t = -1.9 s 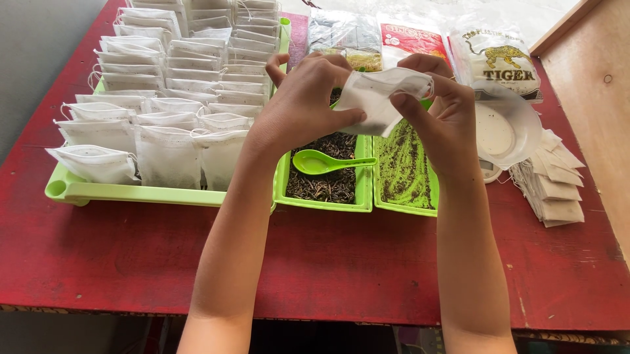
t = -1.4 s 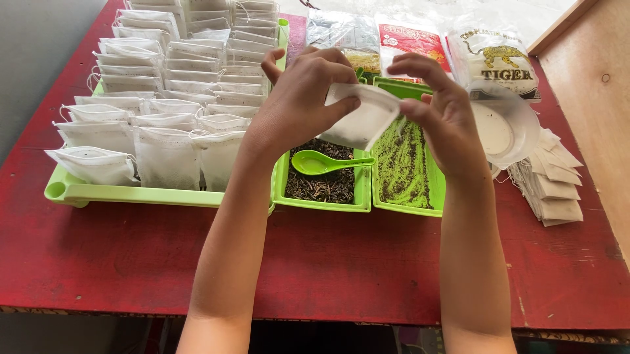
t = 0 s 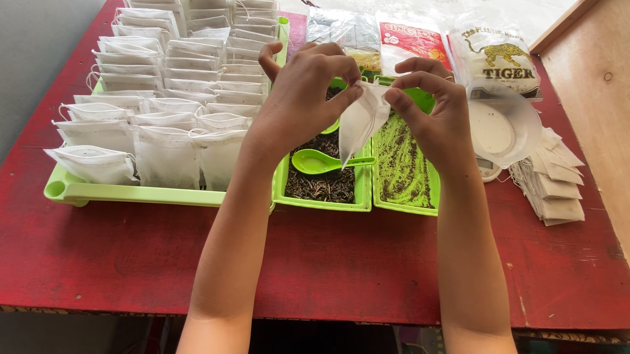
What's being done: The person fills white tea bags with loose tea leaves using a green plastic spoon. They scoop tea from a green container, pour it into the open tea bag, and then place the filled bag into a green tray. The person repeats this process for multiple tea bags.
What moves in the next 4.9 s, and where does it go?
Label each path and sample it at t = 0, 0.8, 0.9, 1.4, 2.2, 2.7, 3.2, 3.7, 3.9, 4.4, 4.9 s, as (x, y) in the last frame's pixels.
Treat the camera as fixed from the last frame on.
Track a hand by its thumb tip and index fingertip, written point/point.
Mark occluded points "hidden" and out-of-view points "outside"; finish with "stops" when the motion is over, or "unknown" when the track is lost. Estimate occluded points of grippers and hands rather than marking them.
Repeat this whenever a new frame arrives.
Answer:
white drawstring tea bag: (361, 118) (359, 118) (357, 120) (353, 115) (332, 102) (333, 102) (327, 98) (325, 100) (321, 109) (318, 130) (320, 147)
green plastic spoon: (326, 162) (326, 162) (326, 162) (326, 162) (324, 163) (321, 158) (321, 152) (329, 160) (343, 150) (384, 116) (375, 109)
left hand: (361, 87)/(355, 95) (371, 108)/(353, 97) (363, 102)/(354, 97) (385, 147)/(379, 76) (326, 113)/(323, 118) (332, 110)/(325, 115) (324, 107)/(320, 108) (321, 108)/(317, 107) (315, 120)/(312, 122) (295, 134)/(298, 138) (327, 149)/(311, 144)
right hand: (387, 92)/(389, 91) (374, 103)/(382, 98) (373, 105)/(385, 103) (380, 110)/(390, 102) (351, 169)/(355, 164) (331, 141)/(343, 138) (333, 130)/(347, 131) (341, 128)/(349, 136) (366, 116)/(371, 124) (434, 76)/(433, 99) (418, 78)/(421, 95)

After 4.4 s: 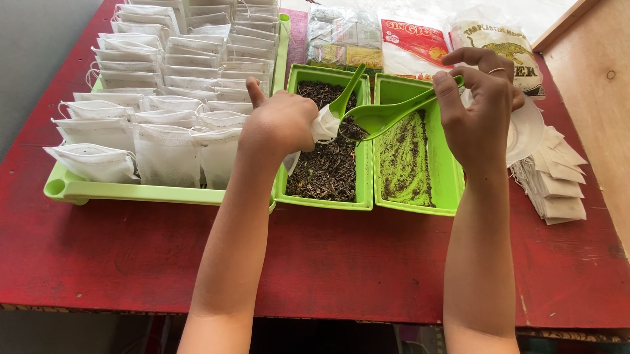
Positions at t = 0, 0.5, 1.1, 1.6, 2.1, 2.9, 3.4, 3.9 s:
white drawstring tea bag: (320, 129) (322, 146) (320, 144) (319, 142) (312, 119) (347, 115) (364, 108) (364, 95)
green plastic spoon: (388, 115) (379, 107) (373, 102) (377, 103) (338, 155) (333, 169) stops
left hand: (297, 133)/(300, 136) (329, 147)/(313, 142) (330, 146)/(311, 140) (329, 141)/(307, 141) (323, 121)/(300, 117) (364, 127)/(338, 120) (347, 112)/(341, 94) (333, 85)/(331, 95)
right hand: (438, 74)/(436, 98) (422, 77)/(425, 94) (422, 80)/(421, 92) (431, 67)/(434, 95) (367, 125)/(369, 136) (364, 107)/(368, 103) (394, 91)/(396, 93) (402, 84)/(406, 85)

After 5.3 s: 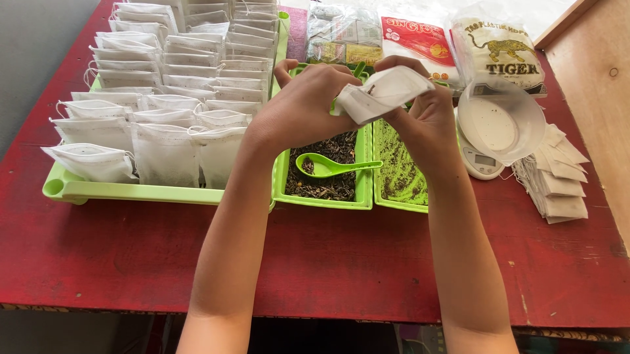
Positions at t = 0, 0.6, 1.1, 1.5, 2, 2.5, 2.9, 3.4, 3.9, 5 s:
white drawstring tea bag: (379, 95) (376, 72) (379, 51) (379, 44) (382, 76) (365, 91) (363, 104) (351, 92) (400, 80) (526, 97)
left hand: (365, 119)/(359, 112) (380, 102)/(328, 104) (348, 100)/(337, 112) (354, 96)/(354, 88) (363, 119)/(357, 90) (353, 107)/(337, 109) (347, 101)/(342, 112) (335, 92)/(323, 99) (381, 72)/(375, 74) (497, 79)/(499, 90)
right hand: (367, 99)/(370, 78) (378, 92)/(365, 73) (372, 92)/(370, 86) (366, 95)/(367, 81) (367, 98)/(368, 90) (361, 98)/(361, 87) (352, 105)/(358, 99) (359, 96)/(364, 93) (422, 74)/(428, 72) (537, 107)/(541, 106)

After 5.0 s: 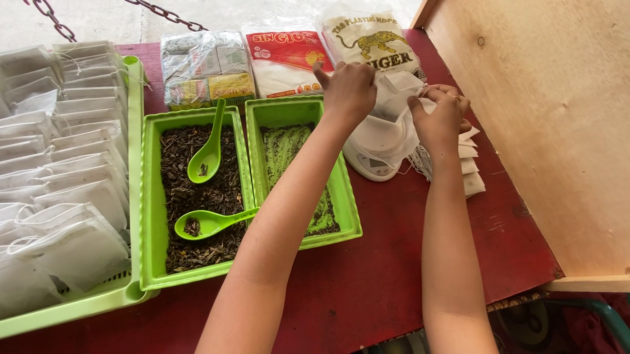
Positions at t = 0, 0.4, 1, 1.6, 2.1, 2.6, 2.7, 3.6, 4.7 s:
white drawstring tea bag: (394, 95) (392, 89) (392, 89) (395, 88) (397, 93) (369, 59) (334, 43) (69, 58) (88, 49)
left hand: (362, 85)/(367, 95) (360, 87)/(363, 82) (351, 86)/(356, 87) (373, 79)/(373, 76) (380, 77)/(380, 80) (348, 49)/(346, 52) (305, 33)/(303, 35) (27, 51)/(26, 53) (64, 74)/(66, 70)
right hand: (409, 101)/(413, 99) (431, 100)/(429, 86) (436, 103)/(431, 94) (419, 85)/(415, 84) (416, 87)/(421, 88) (396, 54)/(402, 51) (354, 35)/(364, 38) (97, 42)/(102, 36) (110, 61)/(121, 62)

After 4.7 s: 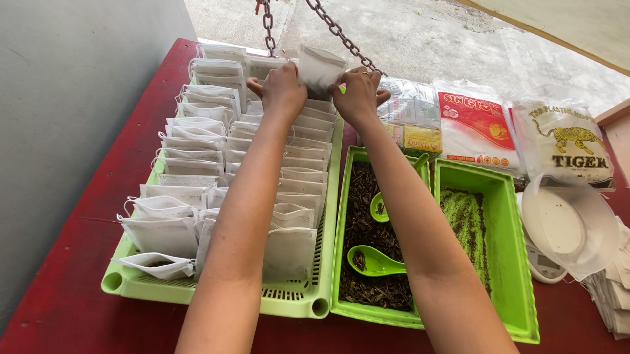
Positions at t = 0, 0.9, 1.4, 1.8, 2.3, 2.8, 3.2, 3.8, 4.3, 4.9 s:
white drawstring tea bag: (319, 72) (317, 86) (317, 82) (323, 86) (323, 91) (309, 125) (317, 99) (322, 89) (317, 86) (313, 84)
left hand: (295, 87)/(296, 83) (314, 109)/(307, 99) (317, 98)/(304, 65) (318, 97)/(311, 70) (307, 124)/(315, 97) (282, 132)/(306, 116) (300, 89)/(299, 89) (311, 95)/(310, 79) (303, 107)/(309, 68) (306, 115)/(321, 93)
right hand: (330, 86)/(334, 87) (328, 94)/(341, 95) (327, 108)/(330, 75) (339, 109)/(338, 88) (392, 155)/(389, 138) (343, 145)/(324, 119) (335, 100)/(335, 101) (323, 97)/(339, 98) (314, 112)/(322, 82) (346, 124)/(345, 110)

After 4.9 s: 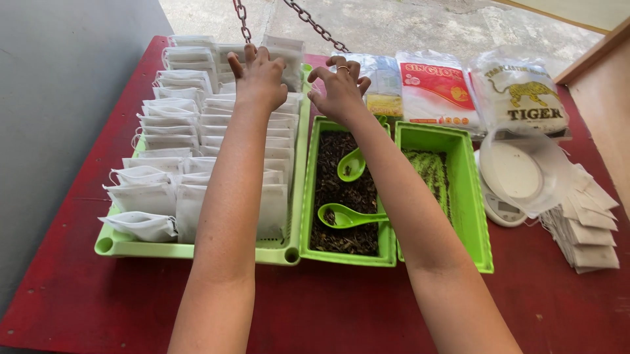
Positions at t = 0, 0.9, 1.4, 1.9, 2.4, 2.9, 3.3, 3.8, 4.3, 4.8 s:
white drawstring tea bag: hidden (590, 175) (596, 182) (599, 169) (576, 114) (408, 124) (386, 126) (409, 138) (386, 180) (396, 189)
left hand: (272, 88)/(286, 68) (569, 164)/(577, 164) (588, 185)/(580, 178) (590, 181)/(587, 174) (566, 137)/(556, 120) (406, 126)/(399, 135) (384, 131)/(377, 129) (398, 170)/(417, 140) (399, 164)/(390, 168) (395, 165)/(397, 156)
right hand: (311, 95)/(310, 82) (603, 154)/(599, 149) (595, 192)/(593, 195) (597, 179)/(596, 180) (583, 125)/(581, 119) (424, 114)/(411, 111) (391, 143)/(391, 144) (423, 141)/(411, 151) (405, 162)/(406, 158) (395, 169)/(414, 172)

